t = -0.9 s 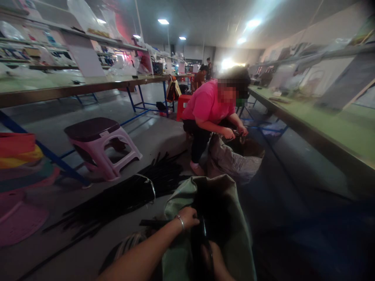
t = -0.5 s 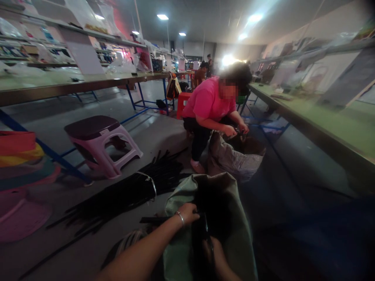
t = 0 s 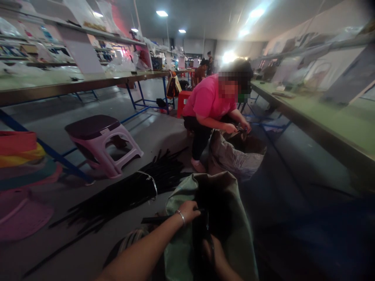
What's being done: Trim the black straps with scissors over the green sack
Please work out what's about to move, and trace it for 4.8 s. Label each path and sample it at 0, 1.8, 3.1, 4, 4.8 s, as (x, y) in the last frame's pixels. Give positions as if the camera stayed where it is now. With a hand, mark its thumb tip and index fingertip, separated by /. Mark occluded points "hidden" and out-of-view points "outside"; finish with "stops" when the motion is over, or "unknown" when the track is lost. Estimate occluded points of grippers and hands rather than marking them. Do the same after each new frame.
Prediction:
handful of black straps: (175, 217) (181, 219) (182, 216) (187, 219) (189, 218)
left hand: (199, 213)/(198, 211) (201, 214)/(201, 214) (202, 216)/(201, 215) stops

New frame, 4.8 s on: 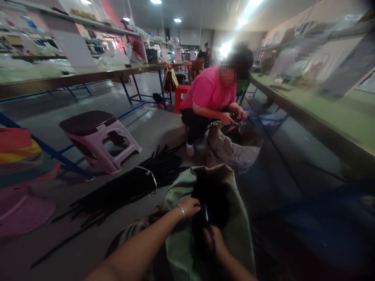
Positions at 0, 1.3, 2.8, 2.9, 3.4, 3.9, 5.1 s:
handful of black straps: (187, 209) (191, 207) (194, 207) (194, 207) (195, 207) (195, 206) (198, 204)

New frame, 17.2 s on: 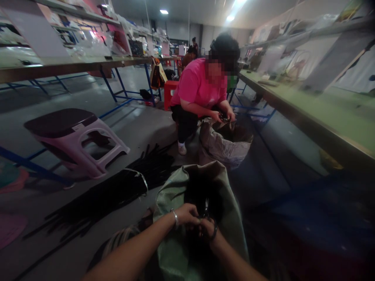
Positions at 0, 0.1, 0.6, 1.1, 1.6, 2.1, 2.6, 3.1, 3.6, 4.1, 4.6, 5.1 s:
black-handled scissors: (207, 215) (207, 216) (206, 216) (206, 216) (206, 216) (205, 215) (200, 221) stops
handful of black straps: (198, 219) (198, 219) (197, 219) (198, 219) (198, 221) (196, 210) (192, 201) (193, 201) (195, 202) stops
left hand: (202, 223)/(197, 218) (202, 224)/(197, 219) (199, 220)/(198, 223) (196, 221)/(198, 221) (195, 224)/(200, 222) (194, 213)/(195, 210) (192, 196)/(191, 195) (194, 196)/(191, 197) (196, 199)/(193, 200) stops
right hand: (198, 220)/(199, 224) (198, 221)/(198, 225) (198, 223)/(197, 227) (197, 222)/(196, 223) (198, 223)/(197, 223) (198, 222)/(198, 224) (196, 229)/(196, 229) (197, 234)/(199, 232) (198, 233)/(200, 231) (199, 232)/(201, 231) (199, 230)/(202, 230) (200, 227)/(202, 229)

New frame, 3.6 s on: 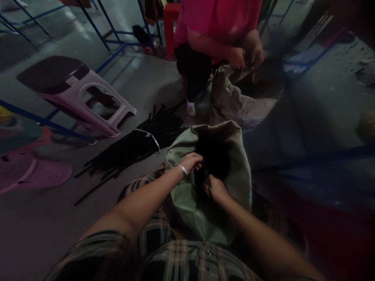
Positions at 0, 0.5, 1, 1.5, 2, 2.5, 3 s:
black-handled scissors: (207, 176) (207, 176) (207, 176) (207, 175) (208, 174) (208, 174) (216, 172)
right hand: (205, 184)/(207, 183) (206, 183)/(208, 183) (206, 182)/(209, 182) (207, 180)/(209, 182) (207, 181)/(209, 181) (206, 179)/(208, 184) (209, 176)/(211, 181)

